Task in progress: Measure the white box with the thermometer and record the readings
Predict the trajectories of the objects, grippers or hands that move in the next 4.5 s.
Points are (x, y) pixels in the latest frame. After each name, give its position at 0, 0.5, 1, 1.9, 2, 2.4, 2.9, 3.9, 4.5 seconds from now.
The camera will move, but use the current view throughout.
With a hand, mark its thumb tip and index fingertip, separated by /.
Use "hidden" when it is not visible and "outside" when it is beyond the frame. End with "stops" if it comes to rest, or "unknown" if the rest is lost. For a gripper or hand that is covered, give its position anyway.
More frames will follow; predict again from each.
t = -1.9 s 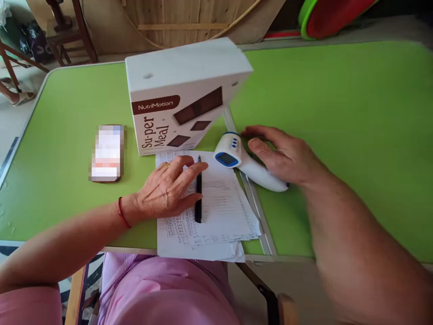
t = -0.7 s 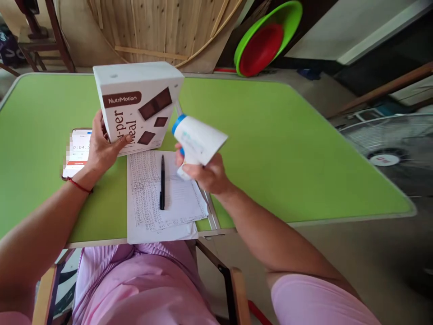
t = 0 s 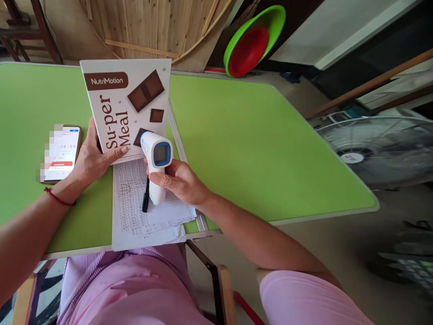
white and blue infrared thermometer: (156, 161) (156, 161) (158, 162) (186, 144) (186, 144) (180, 154) stops
black pen: (147, 191) (147, 191) (147, 191) (147, 191) (147, 191) (147, 191) (193, 167) (177, 170) (178, 170)
right hand: (145, 177)/(149, 174) (148, 177)/(152, 176) (149, 181)/(155, 170) (183, 158)/(190, 154) (183, 158)/(188, 152) (169, 158)/(162, 151) (162, 168)/(164, 168) (151, 173)/(154, 178) (152, 171)/(156, 177)

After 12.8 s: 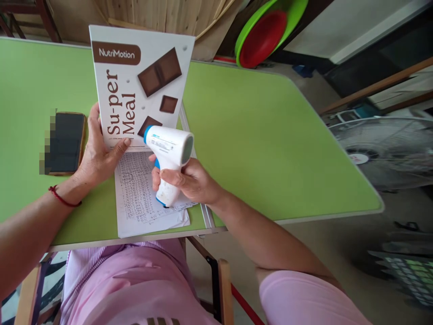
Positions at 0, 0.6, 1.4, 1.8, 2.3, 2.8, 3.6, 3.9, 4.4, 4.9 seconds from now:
white and blue infrared thermometer: (169, 160) (160, 160) (162, 159) (163, 159) (177, 151) (197, 134) (191, 145) stops
black pen: (165, 203) (165, 203) (165, 203) (165, 203) (165, 203) (165, 203) (165, 203) (169, 177) (206, 170) (192, 161)
left hand: (134, 146)/(110, 98) (133, 147)/(111, 102) (133, 145)/(112, 103) (133, 148)/(109, 104) (132, 148)/(110, 106) (131, 145)/(99, 101) (128, 141)/(107, 103) (127, 146)/(105, 105) (130, 163)/(107, 107) (129, 160)/(119, 116)
right hand: (160, 178)/(153, 166) (152, 186)/(152, 170) (155, 182)/(155, 174) (158, 182)/(156, 170) (165, 179)/(166, 157) (186, 150)/(192, 142) (178, 156)/(176, 149) (161, 169)/(156, 156) (182, 166)/(178, 154) (161, 171)/(158, 166)

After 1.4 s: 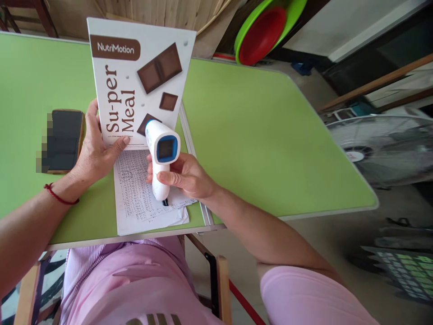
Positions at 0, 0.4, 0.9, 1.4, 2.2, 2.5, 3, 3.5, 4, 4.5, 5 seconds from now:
white and blue infrared thermometer: (162, 156) (163, 156) (177, 148) (197, 131) (191, 142) stops
black pen: (165, 201) (165, 201) (165, 201) (165, 201) (165, 201) (169, 175) (206, 167) (193, 158) (193, 168) stops
left hand: (132, 143)/(111, 99) (133, 145)/(107, 101) (131, 145)/(109, 103) (130, 142)/(97, 98) (128, 138)/(106, 99) (127, 143)/(104, 101) (130, 161)/(105, 103) (128, 158)/(118, 113) (129, 159)/(113, 105) (130, 159)/(117, 106) (130, 158)/(114, 102)
right hand: (155, 180)/(155, 172) (157, 179)/(155, 168) (165, 176)/(166, 155) (186, 147)/(192, 140) (177, 153)/(175, 146) (161, 167)/(155, 154) (182, 163)/(178, 151) (160, 169)/(157, 164) (157, 170)/(160, 173) stops

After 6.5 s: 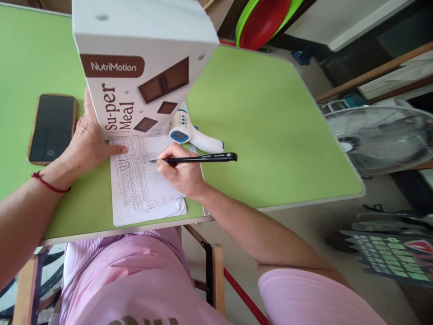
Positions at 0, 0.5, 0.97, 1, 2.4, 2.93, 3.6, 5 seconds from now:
white and blue infrared thermometer: (191, 134) (191, 134) (191, 134) (191, 134) (184, 133) (187, 148) (167, 148) (213, 140)
black pen: (195, 159) (198, 157) (194, 159) (194, 159) (154, 177) stops
left hand: (127, 153)/(115, 107) (124, 152)/(110, 97) (127, 155)/(113, 102) (127, 155)/(113, 102) (126, 131)/(99, 90) (123, 120)/(110, 102) (127, 125)/(118, 107) (128, 125)/(120, 108)
right hand: (159, 161)/(164, 167) (160, 160)/(165, 168) (158, 161)/(162, 167) (158, 161)/(162, 167) (185, 143)/(188, 127) (174, 169)/(173, 163) (154, 164)/(155, 163) (176, 161)/(183, 149)

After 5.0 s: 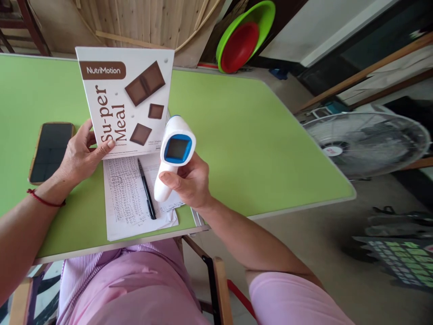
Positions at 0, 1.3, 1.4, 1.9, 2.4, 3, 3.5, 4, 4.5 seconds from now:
white and blue infrared thermometer: (174, 156) (172, 147) (175, 151) stops
black pen: (146, 189) (146, 189) (146, 189) (161, 172) (191, 175) (180, 179) stops
left hand: (117, 144)/(112, 129) (113, 143)/(97, 121) (113, 144)/(98, 121) (122, 157)/(94, 116) (121, 168)/(87, 111) (121, 169)/(96, 117) (120, 169)/(94, 116) (121, 169)/(93, 112) (121, 168)/(91, 112)
right hand: (155, 174)/(166, 163) (168, 155)/(177, 145) (160, 158)/(168, 154) (157, 167)/(146, 162) (161, 168)/(150, 166) (146, 178)/(155, 182) stops

